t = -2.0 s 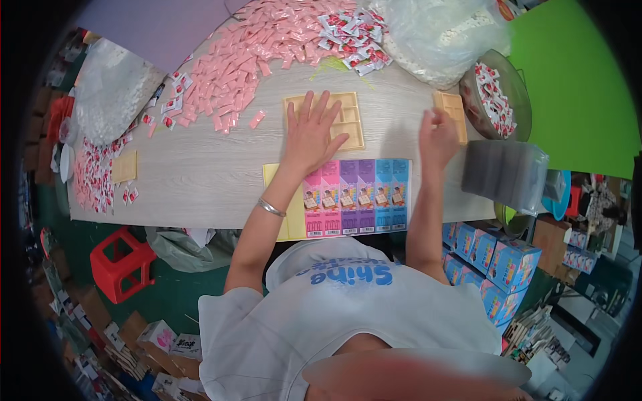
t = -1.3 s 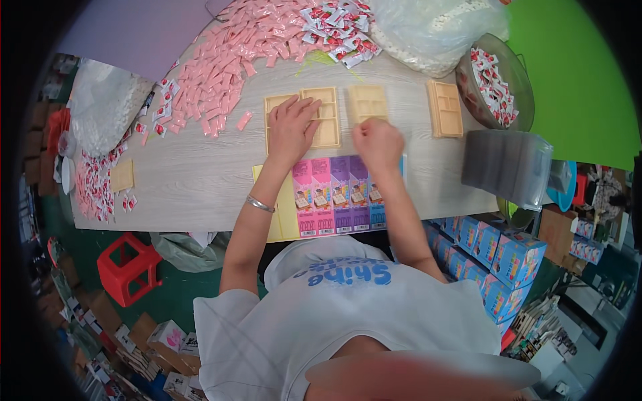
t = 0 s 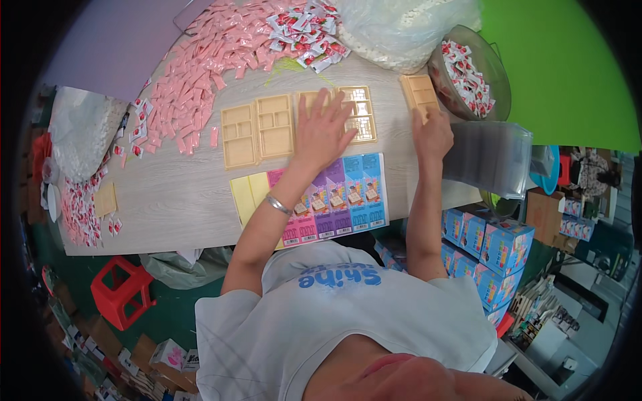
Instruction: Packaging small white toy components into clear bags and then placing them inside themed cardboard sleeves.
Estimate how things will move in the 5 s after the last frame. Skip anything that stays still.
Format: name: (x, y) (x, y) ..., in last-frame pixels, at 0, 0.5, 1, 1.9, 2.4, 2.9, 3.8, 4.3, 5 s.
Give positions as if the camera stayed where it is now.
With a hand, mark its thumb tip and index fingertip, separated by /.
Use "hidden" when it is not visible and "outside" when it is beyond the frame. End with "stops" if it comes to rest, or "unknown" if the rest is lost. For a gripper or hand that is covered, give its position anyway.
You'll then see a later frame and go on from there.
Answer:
beige compartment tray: (356, 113) (347, 114) (337, 117) stops
beige compartment tray: (422, 96) (429, 93) (377, 116) stops
handful of small white pieces: hidden hidden hidden (407, 20) (404, 71) (387, 126) (387, 130) (376, 129) (376, 129)
left hand: (352, 130)/(347, 102) (341, 123)/(349, 104) (371, 126)/(374, 101) (373, 135)/(373, 107) (372, 142)/(362, 96) (373, 142)/(366, 98) (384, 155)/(380, 120) (379, 165)/(370, 127) (365, 144)/(353, 111)
right hand: (421, 106)/(427, 105) (428, 109)/(430, 115) (398, 93)/(397, 90) (402, 11)/(405, 10) (408, 42)/(402, 48) (393, 107)/(383, 108) (407, 103)/(400, 101) (391, 130)/(391, 129) (402, 99)/(387, 100)

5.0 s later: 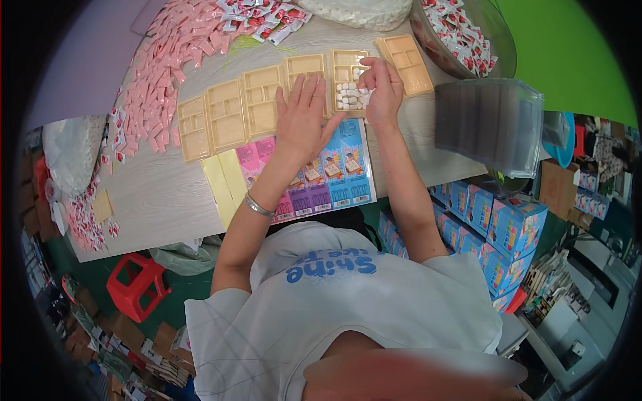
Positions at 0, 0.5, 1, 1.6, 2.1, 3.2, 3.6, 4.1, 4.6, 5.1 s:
left hand: (341, 115)/(323, 79) (350, 102)/(350, 90) (342, 95)/(337, 92) (335, 94)/(336, 86) (359, 126)/(351, 89) (363, 144)/(357, 103) unknown
right hand: (379, 59)/(362, 62) (402, 65)/(386, 63) (373, 89)/(376, 86) (364, 104)/(367, 98) (362, 83)/(362, 79) (401, 85)/(395, 88) (379, 83)/(382, 79) (362, 70)/(363, 65) (356, 71)/(363, 69) (373, 81)/(373, 83)

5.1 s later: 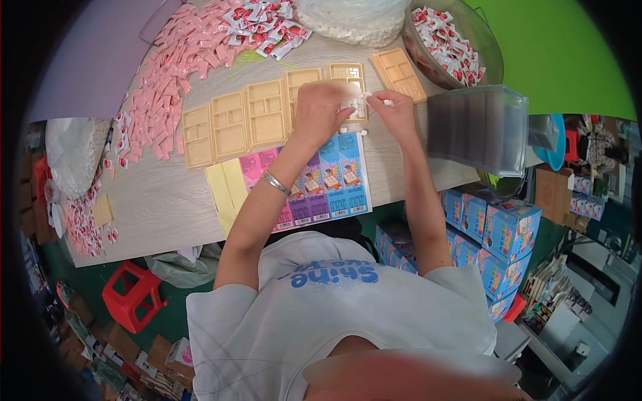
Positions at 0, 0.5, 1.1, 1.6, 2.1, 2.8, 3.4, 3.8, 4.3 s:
left hand: (350, 111)/(347, 96) (351, 109)/(352, 97) (353, 110)/(354, 105) (296, 121)/(298, 114) (299, 122)/(300, 96) (311, 128)/(301, 93) (330, 142)/(305, 98) (270, 141)/(255, 112) (288, 117)/(287, 100)
right hand: (369, 95)/(370, 97) (376, 97)/(375, 100) (366, 132)/(367, 127) (365, 127)/(362, 124) (364, 95)/(355, 99) (342, 71)/(326, 70) outside outside (305, 107)/(307, 97)

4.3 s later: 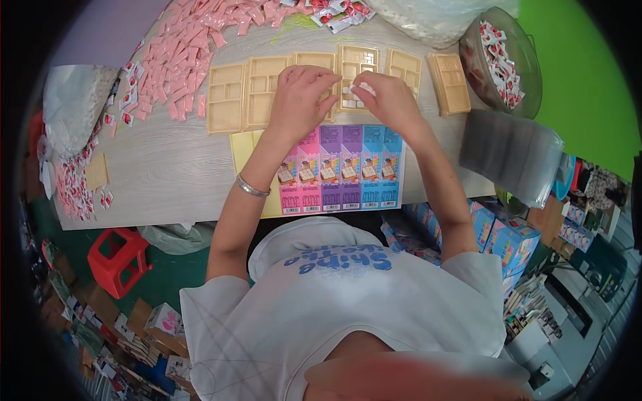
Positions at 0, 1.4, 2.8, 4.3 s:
left hand: (334, 97)/(339, 79) (350, 94)/(342, 92) (362, 129)/(345, 74) (360, 132)/(365, 87)
right hand: (353, 90)/(357, 80) (366, 100)/(369, 93) (388, 54)/(373, 55) (369, 117)/(362, 106)

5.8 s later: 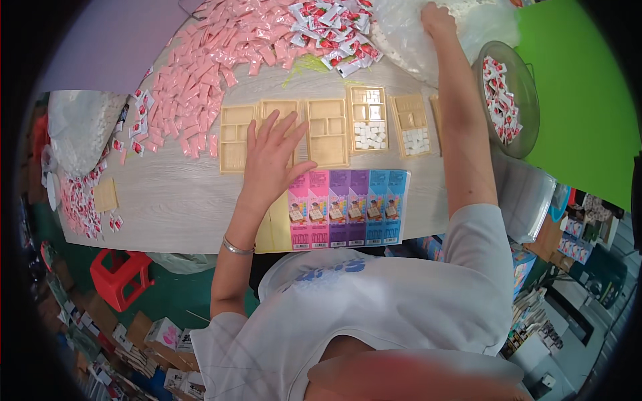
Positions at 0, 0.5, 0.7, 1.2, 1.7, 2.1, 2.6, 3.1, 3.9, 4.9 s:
handful of small white pieces: hidden (452, 12) (417, 69) (340, 136) (330, 146) (329, 144) (332, 142) (333, 144) (332, 138) (324, 144)
left hand: (313, 165)/(302, 124) (313, 169)/(305, 134) (323, 164)/(315, 131) (327, 162)/(318, 131) (316, 164)/(304, 138) (318, 148)/(313, 139) (338, 177)/(325, 136) (343, 185)/(329, 143) (332, 176)/(331, 142) (312, 136)/(311, 132)
right hand: (421, 11)/(422, 5) outside (422, 39)/(415, 45) (354, 108)/(350, 113) (363, 97)/(357, 117) (356, 98)/(349, 114) (339, 141)/(340, 137) (341, 135)/(342, 131) (339, 149)/(341, 140) (337, 138)/(337, 128)

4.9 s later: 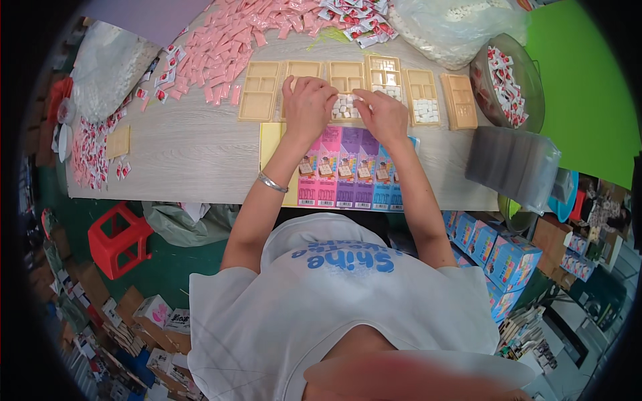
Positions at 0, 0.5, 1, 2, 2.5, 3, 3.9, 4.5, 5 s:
handful of small white pieces: (344, 106) (354, 107) (351, 108) (355, 109) (354, 109) (357, 108) (352, 106) (354, 113) (343, 109)
left hand: (334, 97)/(333, 94) (351, 104)/(355, 91) (346, 102)/(348, 93) (361, 137)/(356, 97) (358, 140)/(353, 97) (358, 138)/(355, 96) (358, 113)/(352, 79) (359, 137)/(358, 96) (325, 128)/(313, 94)
right hand: (357, 103)/(358, 94) (358, 103)/(359, 97) (361, 109)/(363, 103) (363, 103)/(364, 93) (361, 102)/(362, 96) (366, 106)/(364, 96) (360, 101)/(360, 97) (397, 105)/(390, 103) (392, 121)/(386, 114)

